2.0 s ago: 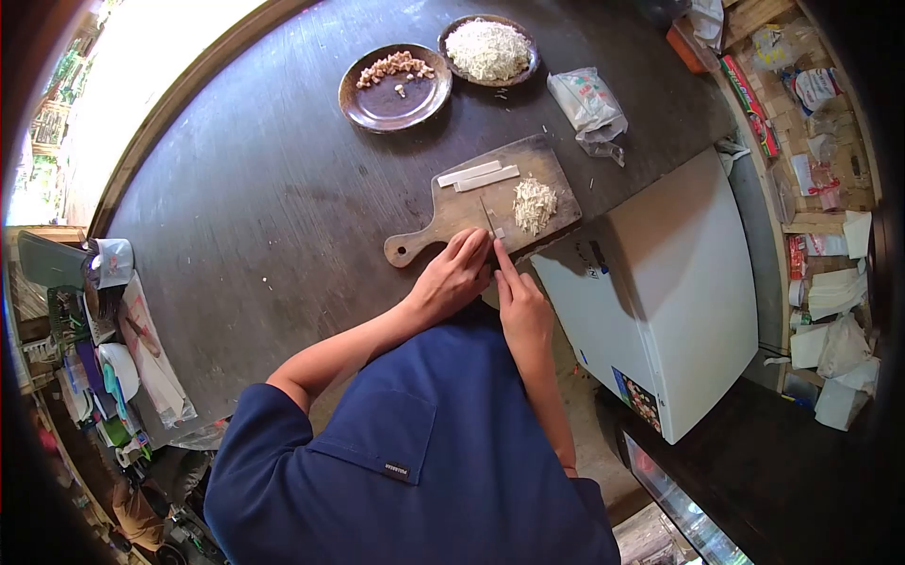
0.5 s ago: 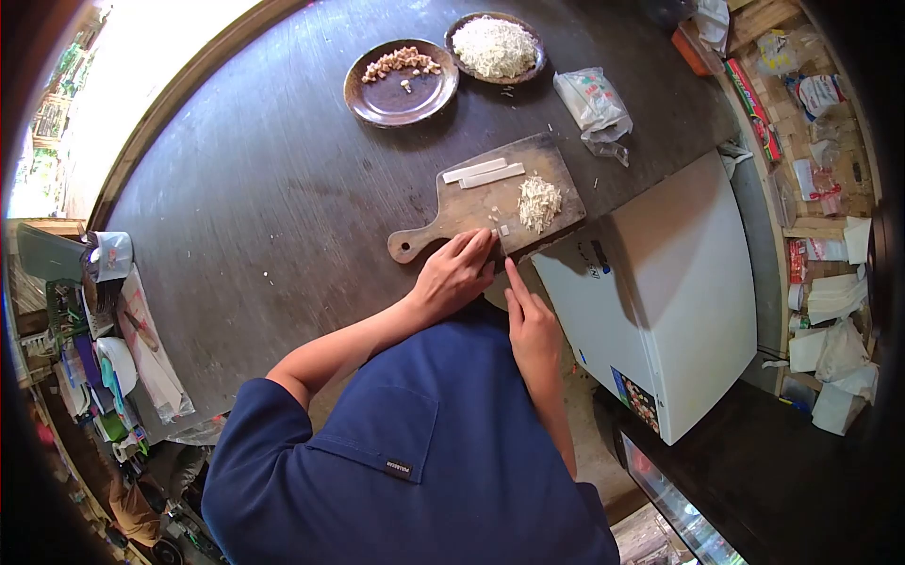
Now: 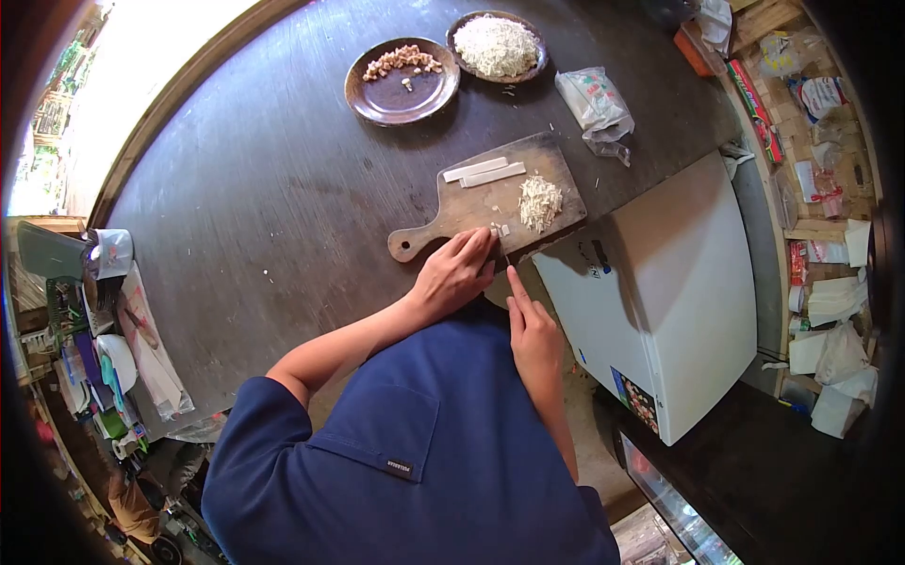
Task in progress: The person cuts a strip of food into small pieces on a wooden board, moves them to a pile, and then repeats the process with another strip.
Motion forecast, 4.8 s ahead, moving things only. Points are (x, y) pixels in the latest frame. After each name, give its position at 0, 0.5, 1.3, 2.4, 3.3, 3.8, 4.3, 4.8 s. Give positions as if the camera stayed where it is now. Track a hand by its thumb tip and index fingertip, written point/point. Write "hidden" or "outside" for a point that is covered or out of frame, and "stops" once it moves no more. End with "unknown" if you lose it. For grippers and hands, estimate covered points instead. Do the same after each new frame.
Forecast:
small kitchen knife: (508, 261) (506, 261) (506, 259) (499, 243) (499, 247) (502, 258) stops
right hand: (507, 301)/(511, 267) (505, 301)/(509, 267) (505, 301)/(509, 265) (499, 285)/(503, 250) (499, 289)/(504, 255) (500, 300)/(505, 266) stops

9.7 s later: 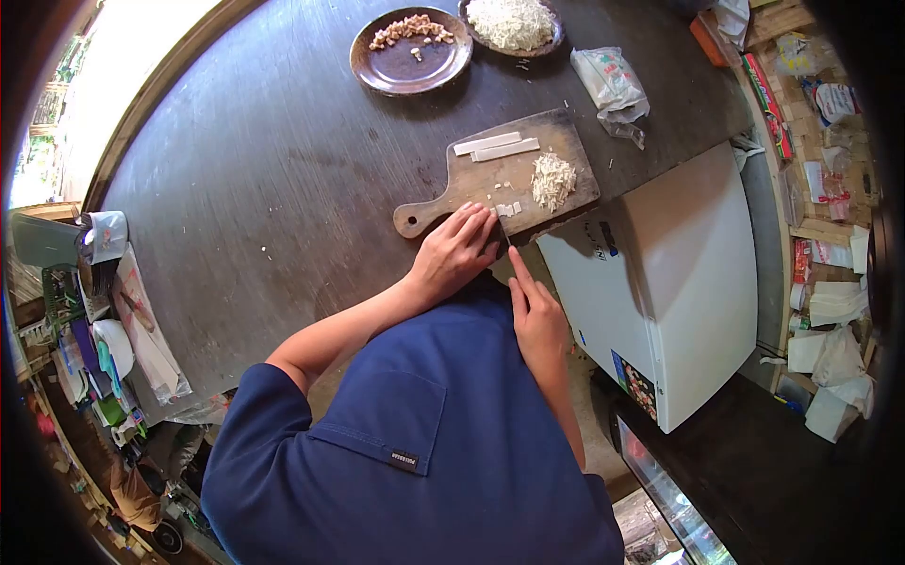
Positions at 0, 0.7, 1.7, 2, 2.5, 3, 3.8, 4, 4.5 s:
small kitchen knife: (509, 243) (507, 235) (508, 250) (499, 224) (500, 232) (505, 240) (498, 226) (499, 232) (505, 251)
right hand: (509, 283)/(512, 248) (508, 273)/(512, 238) (510, 291)/(512, 255) (502, 266)/(504, 231) (504, 271)/(505, 235) (507, 279)/(508, 244) (503, 270)/(504, 234) unknown

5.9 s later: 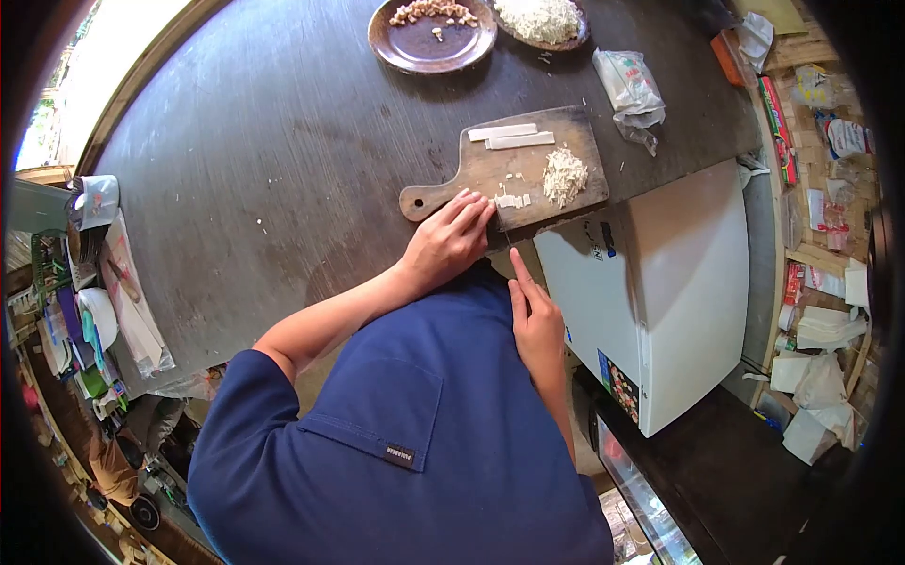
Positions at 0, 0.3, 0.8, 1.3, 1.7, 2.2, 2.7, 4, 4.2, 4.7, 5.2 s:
small kitchen knife: (509, 243) (502, 220) (505, 225) (525, 217) (521, 230) (519, 224) (539, 220) (543, 238) (543, 236) (541, 238) (534, 219)
pale food strip: hidden hidden hidden (489, 203) (485, 195) (484, 195) (484, 195) (526, 199) stops
small cut food pieces: (513, 201) (513, 201) (513, 201) (541, 191) (559, 189) (559, 189) (559, 189) hidden hidden hidden hidden
left hand: (478, 234)/(492, 206) (478, 233)/(491, 204) (477, 225)/(492, 203) (479, 213)/(485, 198) (479, 204)/(481, 194) (477, 201)/(476, 193) (479, 202)/(478, 194) (511, 222)/(526, 205) stops
right hand: (510, 280)/(515, 245) (504, 260)/(507, 224) (507, 265)/(512, 231) (534, 251)/(532, 221) (530, 268)/(528, 239) (524, 257)/(523, 231) (536, 253)/(536, 228) (550, 260)/(549, 267) (550, 254)/(552, 262) (549, 257)/(550, 263) (541, 231)/(542, 238)

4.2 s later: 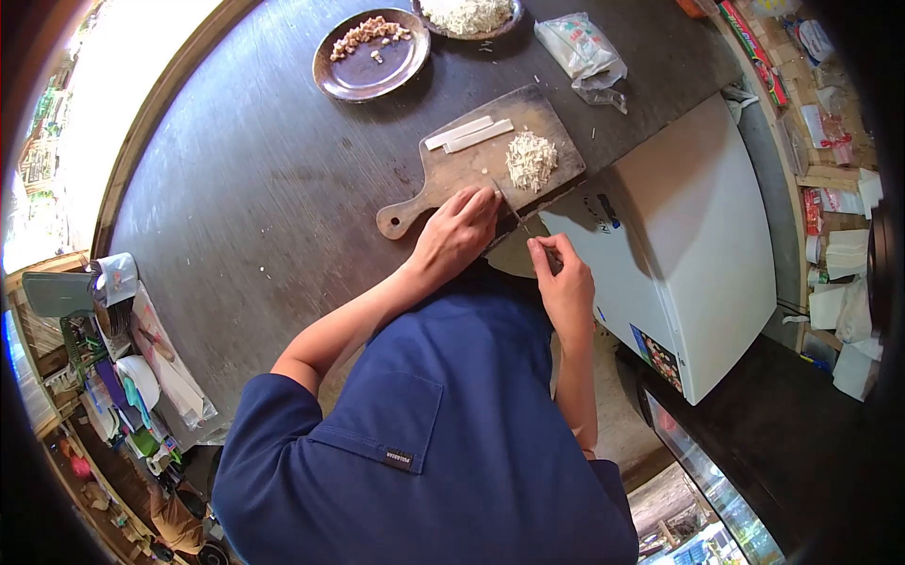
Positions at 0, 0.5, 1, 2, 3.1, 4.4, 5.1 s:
small kitchen knife: (523, 225) (521, 227) (510, 210) (508, 209) (505, 207) (521, 236) (521, 234)
right hand: (533, 241)/(540, 248) (532, 245)/(537, 250) (518, 220)/(525, 227) (517, 220)/(522, 228) (513, 221)/(526, 229) (530, 250)/(539, 263) (528, 250)/(536, 263)

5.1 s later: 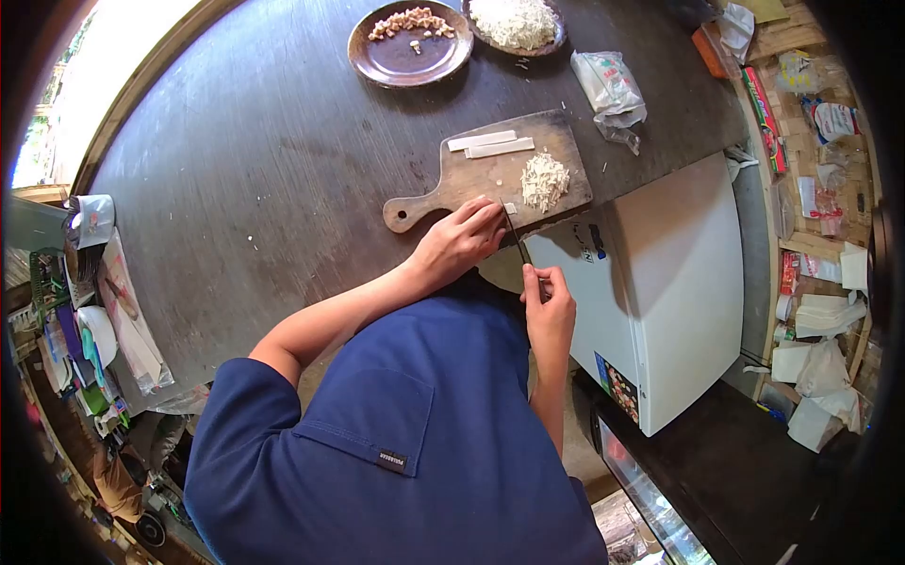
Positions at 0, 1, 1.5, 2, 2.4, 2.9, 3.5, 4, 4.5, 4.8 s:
small kitchen knife: (523, 250) (522, 233) (542, 230) (544, 238) (546, 229) (534, 254) (521, 264) (526, 256) stops
pale food strip: (481, 140) (481, 140) (488, 139) (495, 138) (495, 136) (496, 135) (479, 125) (487, 210) (490, 209) (489, 216)
left hand: (497, 234)/(498, 217) (491, 221)/(492, 206) (492, 162)/(493, 142) (493, 154)/(486, 149) (489, 153)/(484, 149) (495, 156)/(497, 137) (492, 130)/(490, 124) (493, 222)/(503, 210) (494, 229)/(508, 214) (489, 233)/(507, 213)
right hand: (528, 266)/(532, 280) (528, 247)/(525, 262) (550, 249)/(548, 262) (549, 251)/(545, 265) (553, 246)/(549, 256) (540, 275)/(533, 281) (526, 281)/(519, 285) (528, 274)/(525, 274) (532, 265)/(535, 272) (538, 268)/(544, 279)

